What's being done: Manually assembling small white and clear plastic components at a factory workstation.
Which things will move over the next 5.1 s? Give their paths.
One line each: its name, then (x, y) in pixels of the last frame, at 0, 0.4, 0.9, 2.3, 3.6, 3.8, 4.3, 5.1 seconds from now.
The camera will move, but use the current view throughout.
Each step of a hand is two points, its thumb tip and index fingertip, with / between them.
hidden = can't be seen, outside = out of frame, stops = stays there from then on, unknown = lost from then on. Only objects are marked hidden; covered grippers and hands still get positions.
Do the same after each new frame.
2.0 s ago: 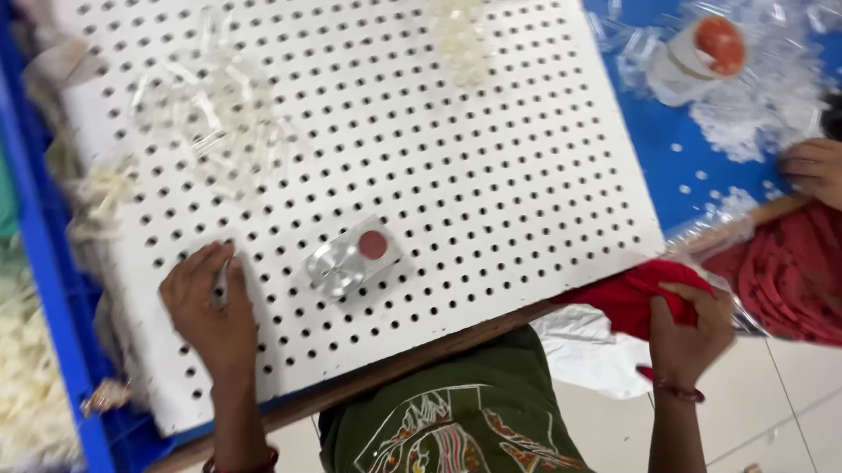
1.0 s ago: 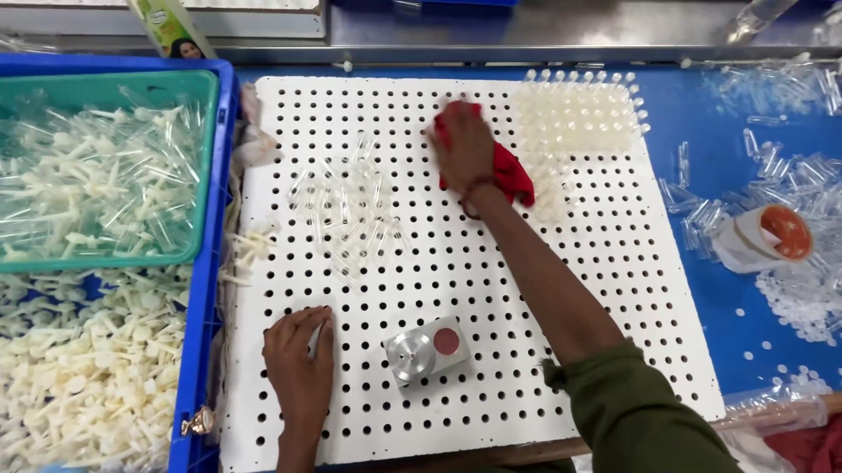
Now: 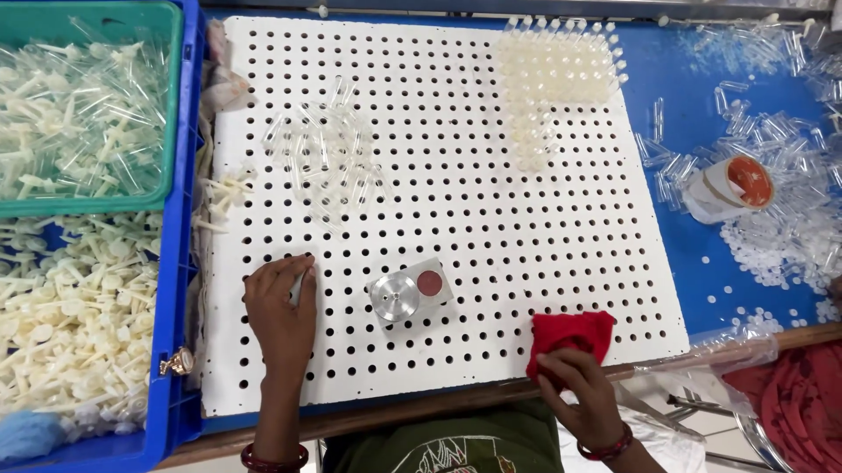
red cloth: (572, 339) (689, 280) (665, 310) stops
pile of clear plastic tubes: (326, 155) (326, 155) (326, 155) (346, 201) (375, 215) stops
bunch of white plastic stems: (229, 192) (229, 192) (229, 192) (246, 216) (262, 283) (271, 290) (304, 310) (364, 346)
clear plastic tube: hidden hidden hidden hidden hidden (402, 155) (501, 217) (441, 270)
left hand: (312, 274)/(312, 263) (313, 272)/(314, 262) (298, 264)/(281, 241) (278, 220)/(272, 205) (241, 259)/(254, 258) (252, 265)/(255, 249) (297, 299)/(285, 282) (391, 326)/(389, 305)
right hand: (541, 380)/(538, 362) (692, 297)/(694, 289) (544, 244)/(521, 235) (313, 195)/(306, 165) (423, 158)/(415, 142) (391, 141)/(392, 122) (509, 220)/(507, 188) (447, 279)/(437, 259)

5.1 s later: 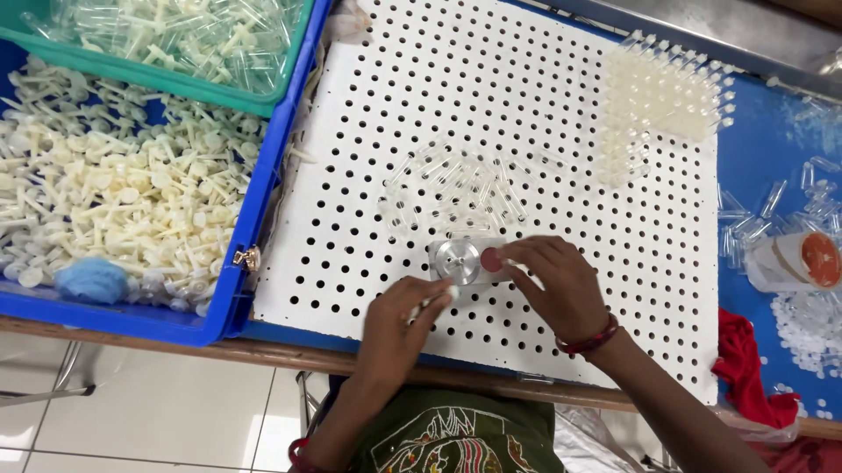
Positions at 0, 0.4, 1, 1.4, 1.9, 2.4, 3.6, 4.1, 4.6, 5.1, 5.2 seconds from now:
bunch of white plastic stems: (418, 310) (443, 299) (457, 283) (392, 251) (389, 273) (386, 275) hidden hidden (433, 292) (412, 268) (410, 270)
clear plastic tube: (507, 263) (502, 281) (510, 275) (690, 135) hidden hidden hidden hidden hidden hidden hidden
clear plastic tube: hidden hidden hidden hidden (550, 160) (555, 229) (565, 250) (501, 259) (495, 289) (695, 145) (704, 149)
left hand: (446, 300)/(448, 281) (481, 290)/(486, 278) (492, 284)/(495, 277) (377, 221)/(398, 212) (387, 236)/(392, 229) (385, 248)/(394, 239) (382, 309)/(393, 280) (429, 305)/(437, 291) (469, 289)/(474, 280) (412, 237)/(422, 228) (412, 241)/(417, 227)
right hand: (509, 273)/(507, 251) (526, 286)/(524, 270) (525, 284)/(520, 271) (678, 135)/(691, 125) (550, 156)/(550, 145) (558, 232)/(557, 213) (556, 257)/(559, 234) (507, 271)/(502, 243) (512, 298)/(511, 278) (690, 149)/(707, 137) (697, 146)/(711, 141)

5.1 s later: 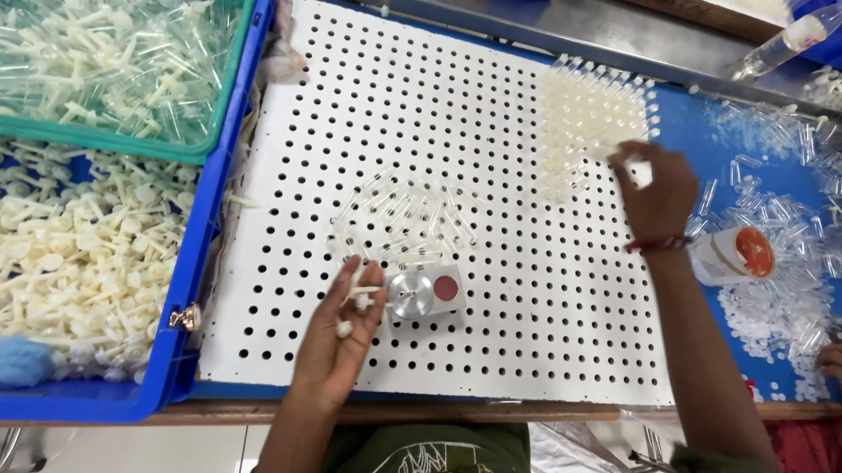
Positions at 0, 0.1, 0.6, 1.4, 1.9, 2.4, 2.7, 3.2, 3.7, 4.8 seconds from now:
bunch of white plastic stems: (355, 306) (354, 308) (354, 289) (371, 316) (383, 336) (384, 318) (391, 314) (359, 313) (295, 323) (379, 354)
clear plastic tube: hidden hidden hidden (448, 287) (448, 309) (453, 311) (482, 266) (601, 171) hidden hidden
clear plastic tube: hidden hidden hidden hidden hidden hidden hidden hidden (474, 232) (443, 319)
left hand: (351, 276)/(363, 263) (352, 279)/(359, 262) (353, 274)/(354, 261) (373, 331)/(379, 316) (422, 326)/(424, 308) (424, 317)/(432, 306) (437, 315)/(434, 284) (372, 304)/(362, 258) (324, 310)/(317, 294) (419, 340)/(423, 319)
right hand: (610, 161)/(623, 150) (618, 157)/(630, 151) (574, 155)/(568, 143) (458, 297)/(447, 275) (469, 314)/(458, 297) (462, 320)/(459, 305) (492, 274)/(487, 250) (594, 173)/(600, 166) (473, 240)/(475, 216) (472, 325)/(464, 304)

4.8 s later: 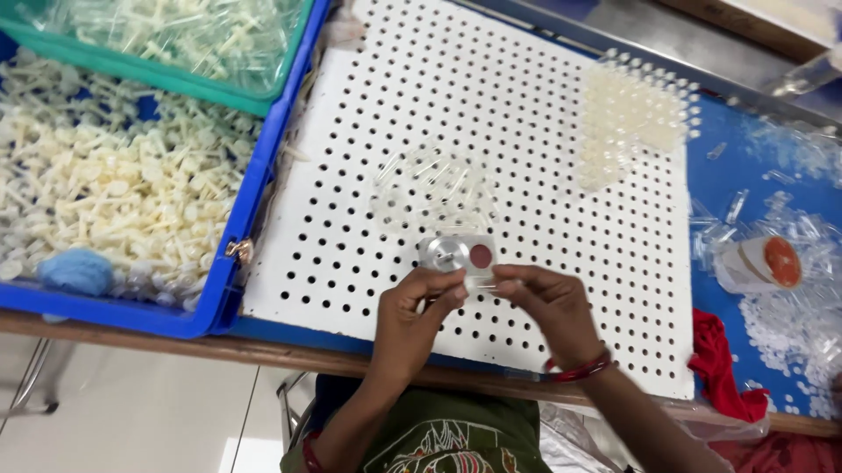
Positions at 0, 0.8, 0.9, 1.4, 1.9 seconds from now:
bunch of white plastic stems: (422, 305) (421, 359) (421, 364) (420, 387) (427, 356)
clear plastic tube: (483, 280) (608, 198) (628, 189) hidden hidden
clear plastic tube: hidden hidden hidden (572, 207) (522, 240)
left hand: (461, 294)/(465, 276) (385, 344)/(398, 340) (359, 357)/(372, 336) (424, 385)/(420, 369) (441, 357)/(438, 343)
right hand: (509, 289)/(502, 271) (600, 202)/(604, 191) (622, 189)/(627, 182) (559, 206)/(559, 193) (532, 249)/(533, 234)

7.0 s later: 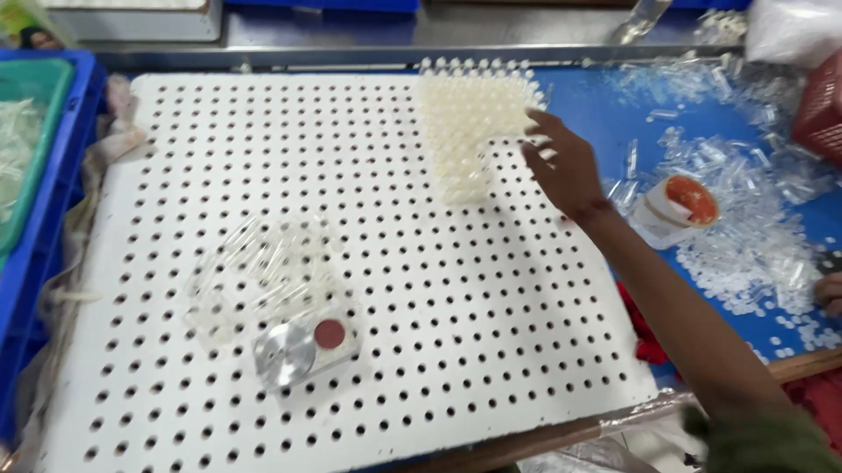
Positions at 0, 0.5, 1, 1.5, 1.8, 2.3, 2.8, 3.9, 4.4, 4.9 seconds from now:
clear plastic tube: hidden (515, 81) (503, 280) (427, 398) (412, 398) (411, 405) outside (475, 421) (417, 415) (408, 403)
white plastic stem: hidden hidden (472, 324) (402, 422) (391, 421) (397, 423) outside (297, 468) (338, 458) (352, 456)
right hand: (524, 151)/(528, 119) (503, 82)/(513, 80) (524, 244)/(515, 241) (450, 400)/(430, 375) (432, 385)/(420, 381) (430, 387)/(412, 383) outside (481, 388)/(449, 388) (424, 436)/(429, 397) (428, 403)/(417, 394)

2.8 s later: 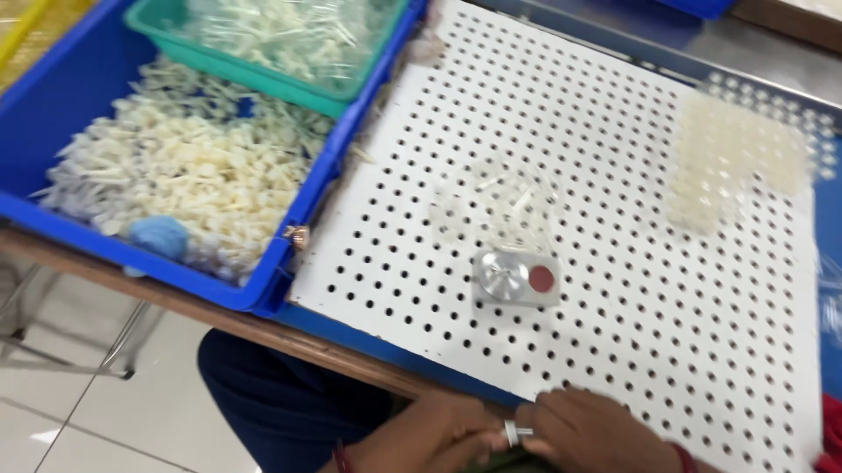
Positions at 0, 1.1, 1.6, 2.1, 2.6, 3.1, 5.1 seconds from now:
clear plastic tube: (524, 431) (577, 403) (552, 361) (543, 349) (449, 109) hidden hidden
white plastic stem: (509, 432) (464, 337) (489, 351) (500, 356) (448, 310) (430, 298) hidden
left hand: (498, 441)/(495, 438) (458, 348)/(462, 320) (482, 362)/(486, 336) (492, 367)/(496, 342) (447, 325)/(449, 302) (425, 313)/(431, 290) unknown
right hand: (528, 446)/(524, 418) (600, 379)/(563, 364) (550, 381)/(571, 354) (564, 358)/(551, 348) (448, 146)/(450, 114) (453, 166)/(446, 162) (714, 189)/(726, 177)

